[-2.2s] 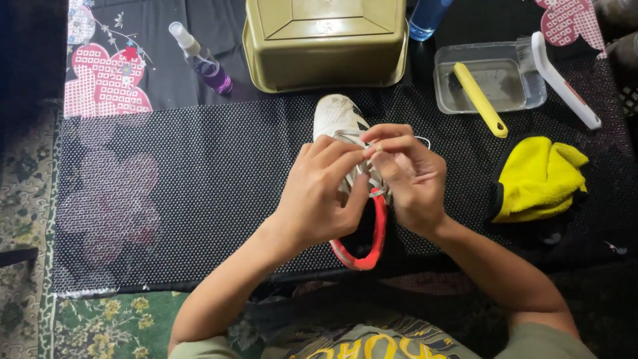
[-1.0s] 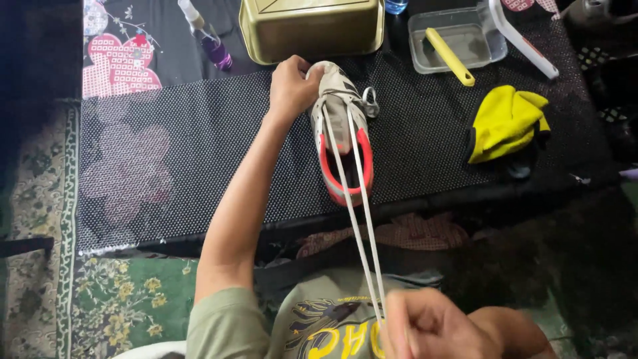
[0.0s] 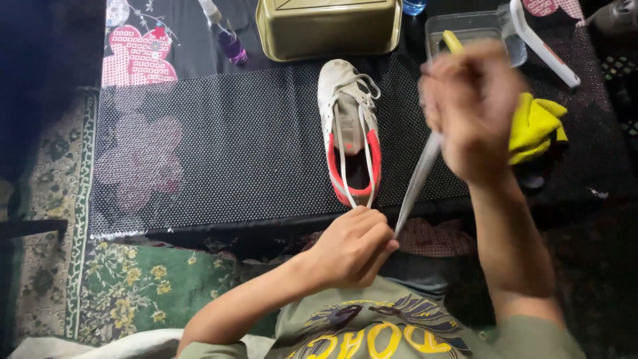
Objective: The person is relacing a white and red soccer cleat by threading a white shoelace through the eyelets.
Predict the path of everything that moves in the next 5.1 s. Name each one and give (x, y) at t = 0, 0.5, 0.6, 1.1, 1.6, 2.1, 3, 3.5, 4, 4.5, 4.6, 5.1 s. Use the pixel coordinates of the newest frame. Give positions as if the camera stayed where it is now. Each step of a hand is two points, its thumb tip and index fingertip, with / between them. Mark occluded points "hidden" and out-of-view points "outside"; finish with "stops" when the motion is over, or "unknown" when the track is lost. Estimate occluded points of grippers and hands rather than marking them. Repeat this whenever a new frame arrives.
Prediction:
white shoelace: (371, 189) (367, 142) (367, 141) (369, 149) (371, 152) (378, 103) (375, 144) (374, 147) (373, 147) (375, 147) (375, 149) (377, 155)
white and red soccer cleat: (349, 133) (347, 134) (346, 135) (347, 134) (345, 133) (344, 107) (349, 120) (348, 121) (349, 121) (349, 120) (349, 122) (351, 128)
left hand: (395, 242)/(384, 245) (395, 216)/(391, 192) (396, 217)/(390, 189) (398, 244)/(395, 218) (400, 271)/(412, 216) (360, 131)/(370, 126) (341, 97)/(340, 93) (340, 90)/(336, 93) (340, 90)/(334, 92) (351, 119)/(345, 114) (354, 125)/(346, 119) (359, 124)/(349, 121)
right hand: (445, 76)/(448, 80) (330, 58)/(336, 65) (332, 60)/(338, 67) (333, 60)/(338, 68) (333, 61)/(336, 68) outside/(382, 9) (362, 102)/(358, 98) (364, 93)/(367, 99) (363, 98)/(363, 98) (362, 102)/(370, 102) (362, 115)/(375, 107) (368, 124)/(376, 122)

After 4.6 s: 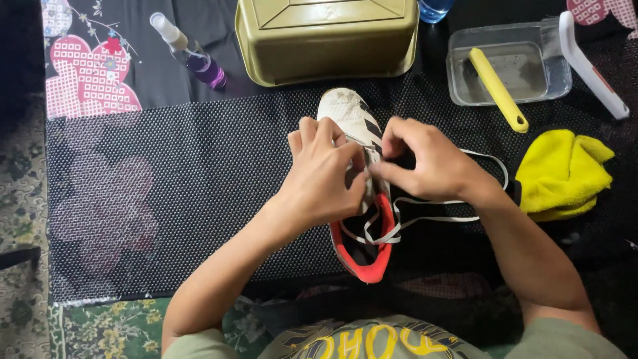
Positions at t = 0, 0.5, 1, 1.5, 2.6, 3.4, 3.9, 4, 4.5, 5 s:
left hand: (361, 180)/(351, 173) (366, 173)/(353, 167) (368, 164)/(363, 162) (358, 163)/(356, 162) (358, 162)/(350, 161) (358, 166)/(350, 161) (355, 166)/(347, 163) (354, 167)/(346, 164) (342, 154)/(342, 144) (336, 146)/(338, 142)
right hand: (371, 168)/(386, 156) (378, 176)/(388, 173) (382, 173)/(390, 173) (376, 150)/(374, 144) (370, 149)/(371, 152) (372, 139)/(375, 154) (373, 141)/(370, 145) (374, 146)/(371, 146) (367, 144)/(364, 149) (367, 143)/(364, 145)

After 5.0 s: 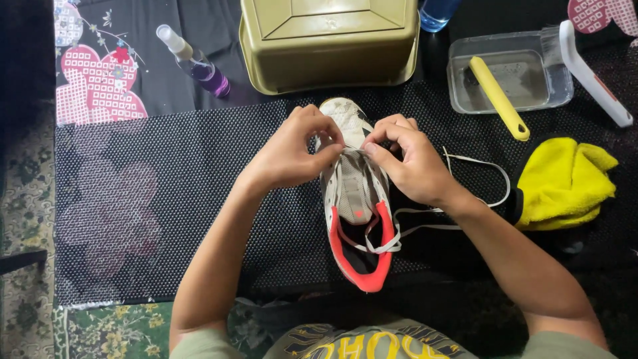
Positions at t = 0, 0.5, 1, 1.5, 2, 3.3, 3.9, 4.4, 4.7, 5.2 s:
left hand: (337, 152)/(338, 148) (341, 150)/(338, 149) (352, 156)/(349, 146) (357, 158)/(354, 150) (356, 156)/(357, 149) (361, 179)/(351, 174) (356, 163)/(346, 172) (348, 185)/(364, 152) (356, 181)/(356, 163) (355, 164)/(355, 162)
right hand: (368, 149)/(365, 151) (368, 148)/(372, 149) (374, 148)/(373, 151) (370, 150)/(382, 154) (373, 155)/(361, 149) (371, 149)/(378, 157) (371, 147)/(376, 153) (368, 147)/(375, 149) (369, 150)/(368, 143) (369, 148)/(363, 149)

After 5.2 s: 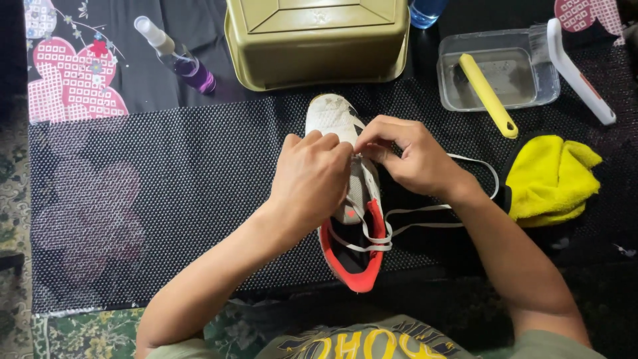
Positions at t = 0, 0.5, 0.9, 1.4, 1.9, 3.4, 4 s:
left hand: (344, 164)/(344, 161) (349, 151)/(333, 160) (350, 152)/(331, 160) (349, 172)/(339, 157) (348, 168)/(338, 166) (346, 176)/(337, 171) (317, 140)/(330, 129)
right hand: (358, 147)/(352, 149) (366, 144)/(364, 152) (367, 141)/(354, 147) (369, 141)/(364, 150) (370, 139)/(370, 142) (361, 144)/(355, 145) (354, 153)/(354, 150)

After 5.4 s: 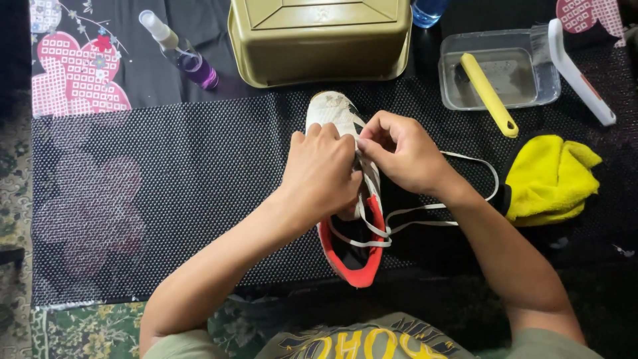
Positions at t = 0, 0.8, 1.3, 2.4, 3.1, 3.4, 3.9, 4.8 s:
left hand: (353, 175)/(342, 160) (349, 159)/(343, 165) (349, 160)/(341, 162) (353, 173)/(342, 157) (348, 167)/(341, 161) (346, 165)/(340, 164) (354, 175)/(343, 165) (345, 169)/(335, 164)

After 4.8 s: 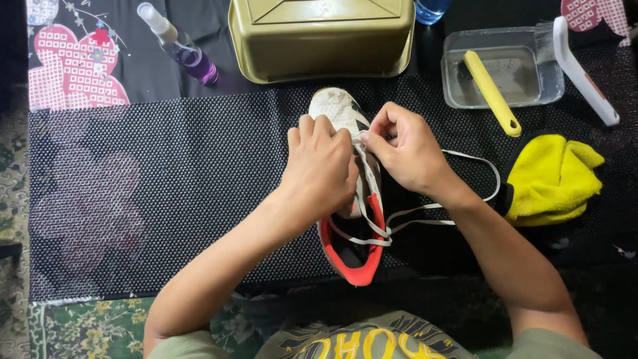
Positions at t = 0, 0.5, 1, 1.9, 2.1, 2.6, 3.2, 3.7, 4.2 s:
left hand: (345, 165)/(335, 160) (349, 169)/(344, 156) (350, 169)/(340, 164) (340, 169)/(329, 176) (334, 166)/(327, 176) (321, 156)/(322, 177) (311, 183)/(320, 160) (341, 212)/(326, 180) (316, 199)/(324, 173)
right hand: (367, 131)/(369, 132) (368, 133)/(371, 133) (356, 139)/(361, 143) (367, 135)/(360, 122) (366, 137)/(360, 129) (359, 147)/(356, 143) (355, 186)/(354, 176) (360, 223)/(373, 216) (325, 216)/(354, 190)

